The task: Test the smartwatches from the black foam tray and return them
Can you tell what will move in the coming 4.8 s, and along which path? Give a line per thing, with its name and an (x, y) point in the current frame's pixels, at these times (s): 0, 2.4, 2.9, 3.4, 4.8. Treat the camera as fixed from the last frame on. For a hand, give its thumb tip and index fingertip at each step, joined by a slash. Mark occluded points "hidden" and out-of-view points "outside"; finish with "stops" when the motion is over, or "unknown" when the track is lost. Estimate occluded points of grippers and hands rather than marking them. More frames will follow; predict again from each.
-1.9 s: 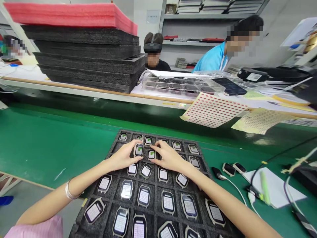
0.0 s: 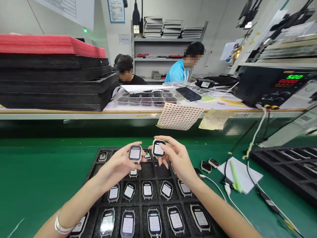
smartwatch with silver case: (135, 153) hidden hidden hidden (119, 155)
smartwatch with silver case: (159, 148) hidden hidden (140, 156) (138, 155)

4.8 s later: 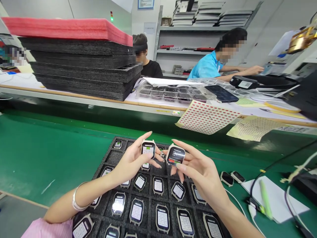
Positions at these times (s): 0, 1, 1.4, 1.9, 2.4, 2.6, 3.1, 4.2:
smartwatch with silver case: (148, 149) (146, 152) (152, 156) (164, 168) (159, 163) stops
smartwatch with silver case: (176, 155) (174, 161) (179, 164) (180, 173) (176, 168) (176, 168) (176, 168) hidden
smartwatch with silver case: (107, 173) (107, 173) (107, 173) (107, 173) (107, 173) (107, 173) (112, 164) (146, 146)
smartwatch with silver case: (190, 171) (190, 171) (190, 171) (190, 171) (190, 171) (190, 171) (188, 161) (184, 152)
left hand: (155, 151)/(154, 131) (154, 151)/(153, 132) (160, 159)/(152, 132) (162, 171)/(163, 158) (113, 158)/(109, 154) (104, 168)/(101, 165) (108, 169)/(114, 162) (151, 158)/(151, 142)
right hand: (177, 160)/(173, 139) (173, 165)/(168, 141) (173, 169)/(170, 144) (179, 177)/(174, 161) (190, 176)/(187, 165) (188, 173)/(186, 163) (187, 163)/(187, 155) (182, 147)/(177, 140)

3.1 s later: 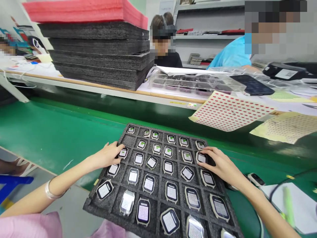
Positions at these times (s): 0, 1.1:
smartwatch with silver case: (123, 153) (160, 137)
smartwatch with silver case: (202, 158) (201, 147)
left hand: (119, 157)/(125, 150) (164, 150)/(164, 134)
right hand: (199, 160)/(200, 152) (200, 142)/(194, 134)

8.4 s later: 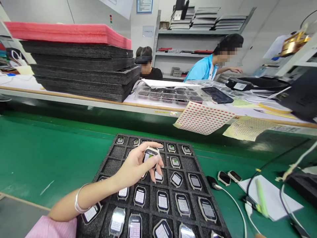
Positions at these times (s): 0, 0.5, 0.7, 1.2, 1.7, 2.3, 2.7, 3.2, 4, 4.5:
smartwatch with silver case: (151, 156) (153, 156) (151, 155) (147, 145) (148, 148) (148, 148) (148, 150) (149, 150) (111, 163) hidden
smartwatch with silver case: hidden hidden hidden (182, 139) (179, 146) (177, 148) (174, 150) (174, 148) (194, 163) (188, 154)
left hand: (161, 157)/(162, 146) (161, 166)/(163, 143) (159, 166)/(161, 141) (155, 154)/(153, 132) (156, 157)/(155, 135) (158, 154)/(156, 135) (157, 152)/(158, 140) (159, 158)/(156, 136) (113, 169)/(114, 159) (123, 173)/(128, 166)

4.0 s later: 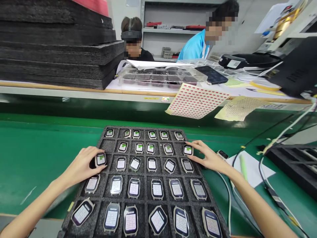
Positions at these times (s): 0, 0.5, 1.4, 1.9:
smartwatch with silver case: (121, 163) (120, 164) (129, 133) (129, 133)
smartwatch with greenish case: (135, 163) (132, 164) (143, 136) (153, 138)
left hand: (104, 165)/(105, 154) (116, 167)/(120, 159) (131, 142)/(130, 128) (132, 142)/(134, 126)
right hand: (188, 154)/(184, 142) (135, 169)/(138, 161) (147, 145)/(149, 129) (157, 137)/(156, 130)

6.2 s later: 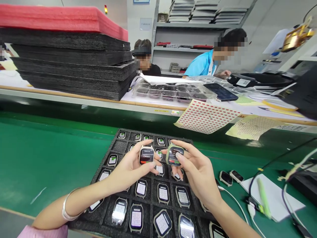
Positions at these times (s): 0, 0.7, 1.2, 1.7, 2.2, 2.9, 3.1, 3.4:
smartwatch with silver case: (147, 155) (145, 155) (143, 151) (141, 151) (142, 150) (130, 163) (129, 164) hidden
smartwatch with greenish case: (175, 156) (175, 156) (172, 156) (174, 159) (169, 157) (147, 168) stops
left hand: (155, 161)/(154, 140) (152, 156)/(153, 138) (153, 156)/(149, 134) (150, 148)/(150, 137) (152, 156)/(149, 133) (133, 169)/(136, 158) (135, 169)/(139, 158) (147, 174)/(148, 167)
right hand: (176, 152)/(171, 141) (177, 155)/(172, 140) (174, 159)/(170, 139) (179, 155)/(171, 142) (166, 167)/(166, 140) (153, 172)/(150, 158) (176, 174)/(171, 166) (176, 181)/(175, 169)

